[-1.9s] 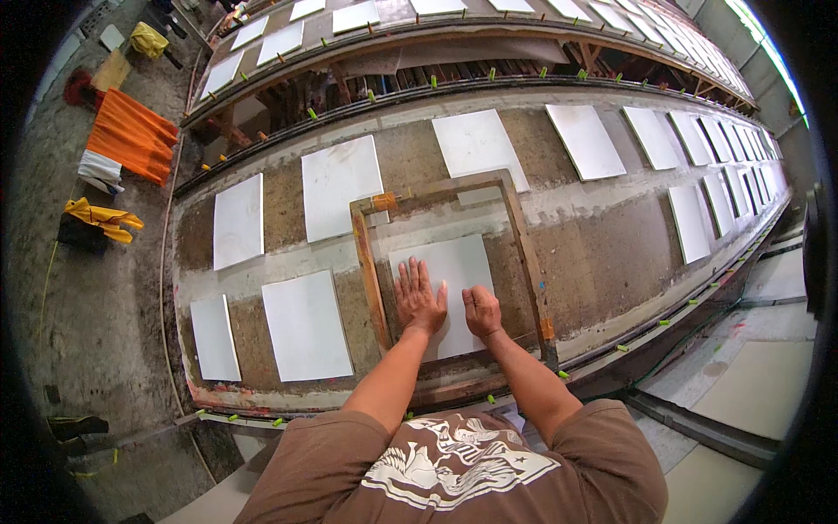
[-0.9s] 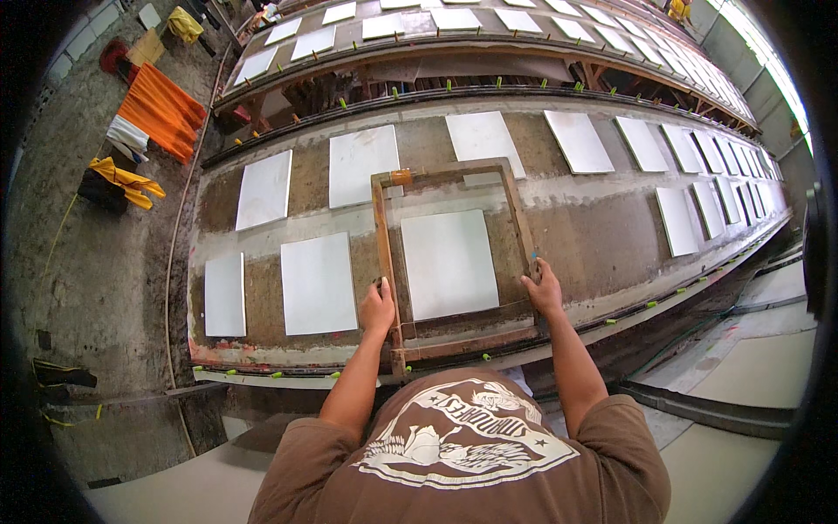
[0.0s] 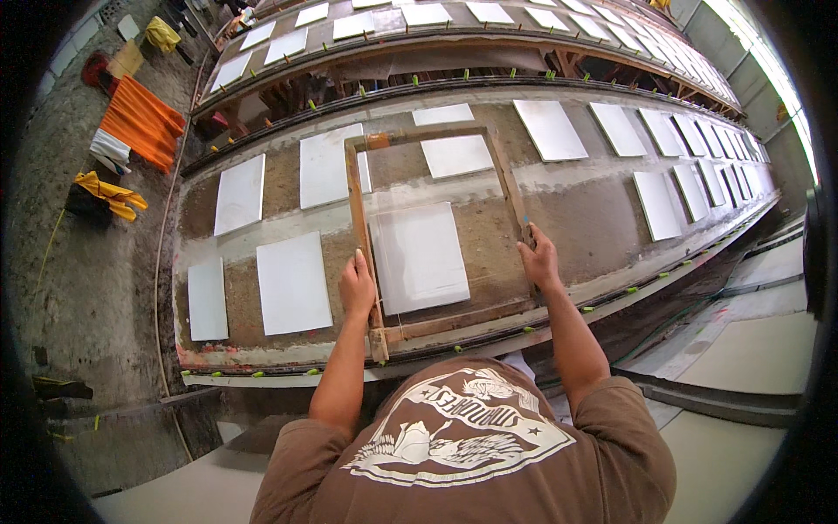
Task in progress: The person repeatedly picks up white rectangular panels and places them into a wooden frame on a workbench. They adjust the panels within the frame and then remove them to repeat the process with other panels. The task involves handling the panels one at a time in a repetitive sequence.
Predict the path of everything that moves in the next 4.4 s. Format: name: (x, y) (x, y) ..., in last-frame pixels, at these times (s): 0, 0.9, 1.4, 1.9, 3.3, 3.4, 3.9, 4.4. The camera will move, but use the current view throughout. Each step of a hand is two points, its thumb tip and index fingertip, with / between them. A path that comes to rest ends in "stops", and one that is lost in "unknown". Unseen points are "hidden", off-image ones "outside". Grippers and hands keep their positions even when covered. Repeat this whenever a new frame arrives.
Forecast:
wooden frame: (443, 229) (531, 218) (536, 224) (539, 228) stops
left hand: (361, 252)/(364, 265) (473, 243)/(469, 259) (476, 255)/(471, 269) (476, 257)/(469, 265) (525, 242)/(509, 225) (571, 238)/(559, 219) (641, 239)/(626, 232) (634, 219)/(618, 214)
right hand: (521, 245)/(532, 224) (586, 233)/(594, 215) (591, 241)/(597, 222) (592, 243)/(599, 225) (592, 239)/(602, 228) (603, 233)/(613, 224) (651, 228)/(671, 224) (668, 217)/(668, 217)

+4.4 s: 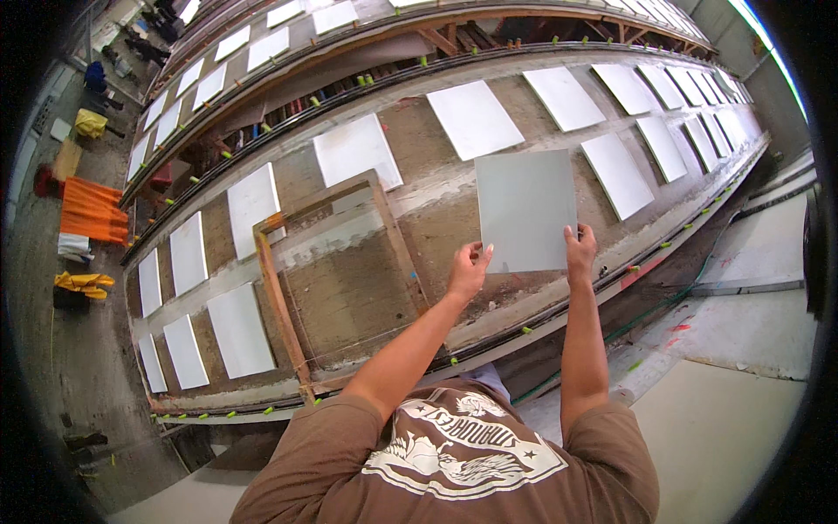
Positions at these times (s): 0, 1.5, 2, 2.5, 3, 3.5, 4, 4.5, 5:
white rectangular panel: (526, 211) (338, 292) stops
left hand: (493, 248)/(479, 239) (325, 316)/(285, 300) (326, 317)/(285, 300) (325, 318)/(285, 300) (325, 319)/(286, 302) (351, 292)/(328, 268) (362, 298)/(343, 273) (362, 299)/(342, 275) (353, 293)/(340, 271)
right hand: (568, 229)/(574, 226) (381, 280)/(393, 257) (380, 281)/(391, 257) (380, 282)/(392, 259) (381, 283)/(391, 261) (379, 287)/(390, 265) (359, 254)/(361, 230) (350, 213)/(354, 199) (366, 300)/(365, 282)

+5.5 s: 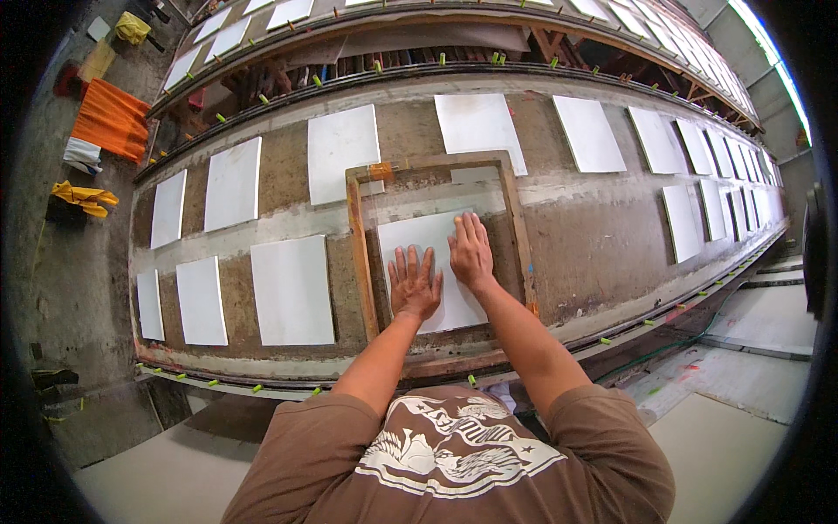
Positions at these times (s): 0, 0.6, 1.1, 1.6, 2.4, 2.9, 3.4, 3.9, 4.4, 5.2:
wooden frame: (443, 262) (443, 262) (443, 262) (443, 262) (443, 262) (443, 262) (442, 267) (442, 268) (477, 235) (553, 235)
left hand: (439, 276)/(429, 250) (437, 278)/(421, 250) (438, 279)/(422, 256) (440, 278)/(420, 252) (431, 277)/(421, 255) (409, 281)/(390, 259) (371, 294)/(354, 286) (363, 292)/(350, 282) (391, 270)/(377, 260) (493, 261)/(477, 253)
right hand: (452, 241)/(461, 222) (412, 240)/(418, 222) (437, 229)/(440, 212) (399, 241)/(399, 224) (435, 299)/(443, 271) (490, 277)/(503, 256) (517, 288)/(537, 260) (524, 285)/(540, 258) (558, 258)/(573, 231) (608, 258)/(618, 235)

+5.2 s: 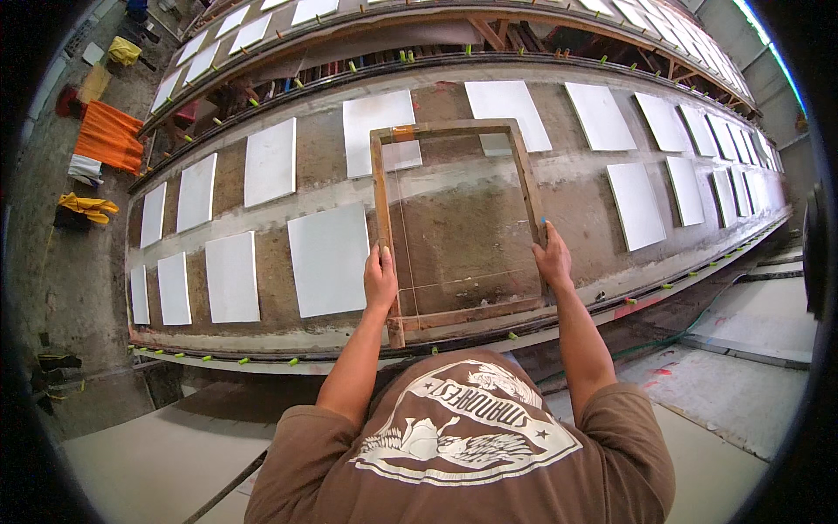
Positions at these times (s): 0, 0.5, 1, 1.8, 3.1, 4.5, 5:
wooden frame: (461, 223) (465, 227) (471, 231) (480, 232) stops
white rectangular panel: (636, 206) (636, 206) (636, 206) (636, 206) (636, 206) (632, 210) (602, 188)
left hand: (386, 250)/(380, 243) (396, 261)/(385, 252) (400, 263)/(391, 255) (407, 266)/(396, 256) (413, 270)/(400, 254) (606, 226)/(596, 227) (566, 209)/(554, 207)
right hand: (535, 246)/(548, 221) (540, 250)/(552, 224) (544, 251)/(557, 226) (551, 256)/(564, 231) (551, 245)/(564, 221) (644, 231)/(654, 226) (616, 200)/(623, 189)

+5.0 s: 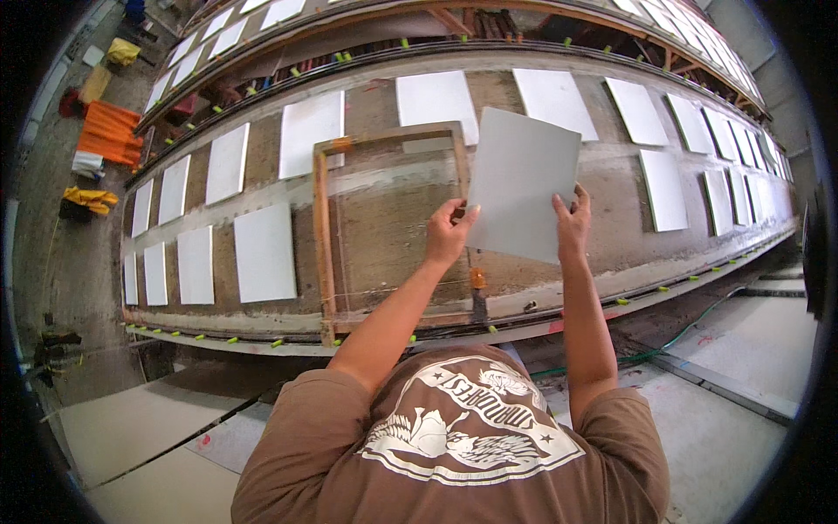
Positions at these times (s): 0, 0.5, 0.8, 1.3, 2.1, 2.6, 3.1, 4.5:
white rectangular panel: (524, 185) (395, 221) (384, 231) (383, 234) stops
left hand: (478, 208)/(471, 205) (355, 252)/(346, 248) (356, 262)/(349, 257) (359, 267)/(352, 262) (358, 267)/(354, 264) (357, 266)/(353, 265) (357, 267)/(354, 265) (396, 242)/(386, 218)
right hand: (556, 198)/(569, 186) (432, 213)/(448, 193) (427, 223)/(441, 202) (424, 226)/(439, 206) (421, 231)/(437, 211) stops

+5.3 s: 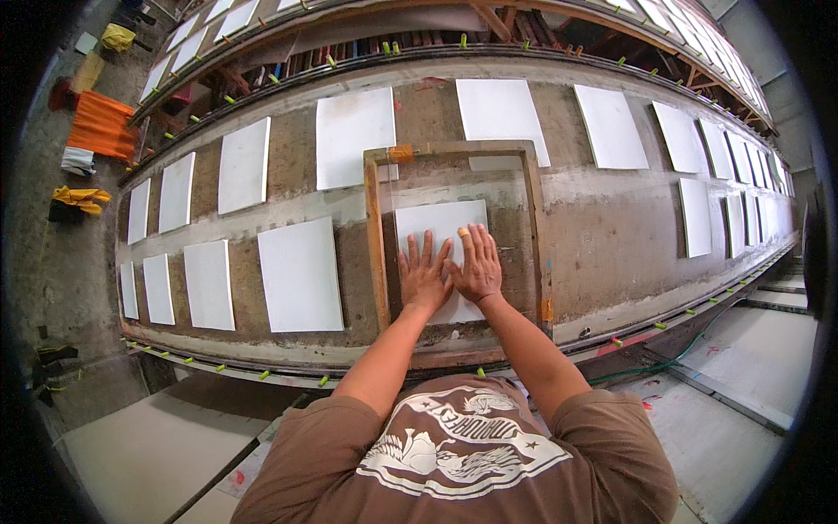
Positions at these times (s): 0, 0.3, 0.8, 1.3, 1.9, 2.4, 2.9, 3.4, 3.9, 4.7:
right hand: (451, 258)/(467, 228) (450, 234)/(471, 203) (450, 213)/(464, 187) (457, 272)/(468, 248) (408, 240)/(410, 207) (437, 211)/(449, 172) (455, 277)/(468, 246) (445, 260)/(459, 227) (414, 239)/(413, 203) (455, 272)/(470, 240)

